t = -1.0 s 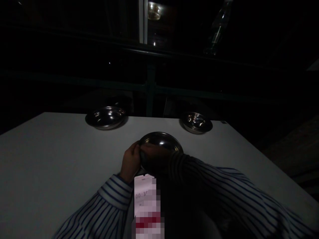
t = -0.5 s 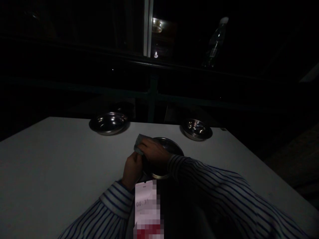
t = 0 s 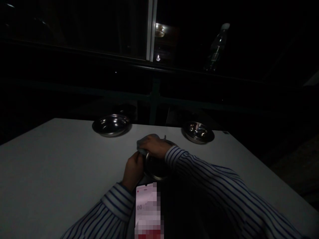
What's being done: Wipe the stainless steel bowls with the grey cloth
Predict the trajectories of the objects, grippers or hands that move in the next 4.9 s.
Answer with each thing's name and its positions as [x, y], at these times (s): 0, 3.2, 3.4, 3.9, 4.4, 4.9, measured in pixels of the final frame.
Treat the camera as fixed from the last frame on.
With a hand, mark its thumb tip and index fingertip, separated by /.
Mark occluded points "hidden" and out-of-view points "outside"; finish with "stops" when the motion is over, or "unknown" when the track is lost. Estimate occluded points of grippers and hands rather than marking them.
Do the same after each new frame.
grey cloth: [145, 143] hidden [142, 158] [144, 153] [142, 149] [160, 140]
left hand: [144, 153]/[147, 151] [138, 151]/[145, 151] [137, 151]/[144, 154] [142, 150]/[146, 153] stops
right hand: [147, 149]/[145, 151] [143, 174]/[138, 167] [143, 170]/[137, 167] [142, 160]/[139, 160] [143, 152]/[140, 154] [162, 139]/[159, 140]

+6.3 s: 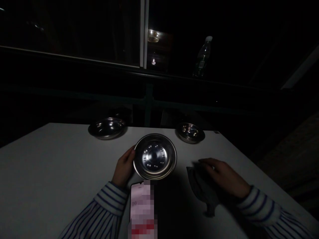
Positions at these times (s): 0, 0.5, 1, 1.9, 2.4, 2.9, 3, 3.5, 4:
stainless steel bowl: [155, 157] [156, 148] [161, 142] [164, 146] [164, 146] [164, 146] [164, 146] [164, 146] hidden
stack of stainless steel bowls: [190, 133] [190, 133] [190, 133] [191, 132] [193, 128] [190, 113] [186, 114] [165, 133] [164, 139]
left hand: [136, 150]/[137, 145] [140, 145]/[140, 142] [149, 140]/[148, 138] [177, 126]/[174, 129] [180, 124]/[180, 128] [175, 107]/[174, 113] [170, 107]/[169, 112] [153, 125]/[148, 135] [153, 134]/[146, 141]
right hand: [203, 164]/[197, 162] [175, 149]/[174, 155] [177, 142]/[178, 146] [204, 131]/[203, 134] [206, 129]/[205, 129] unknown

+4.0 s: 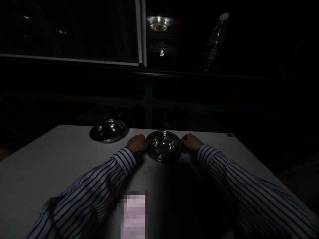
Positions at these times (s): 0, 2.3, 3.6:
stack of stainless steel bowls: [163, 145] [201, 136] [204, 140]
right hand: [179, 141]/[181, 148] [215, 133]/[214, 137] [189, 164]/[186, 162]

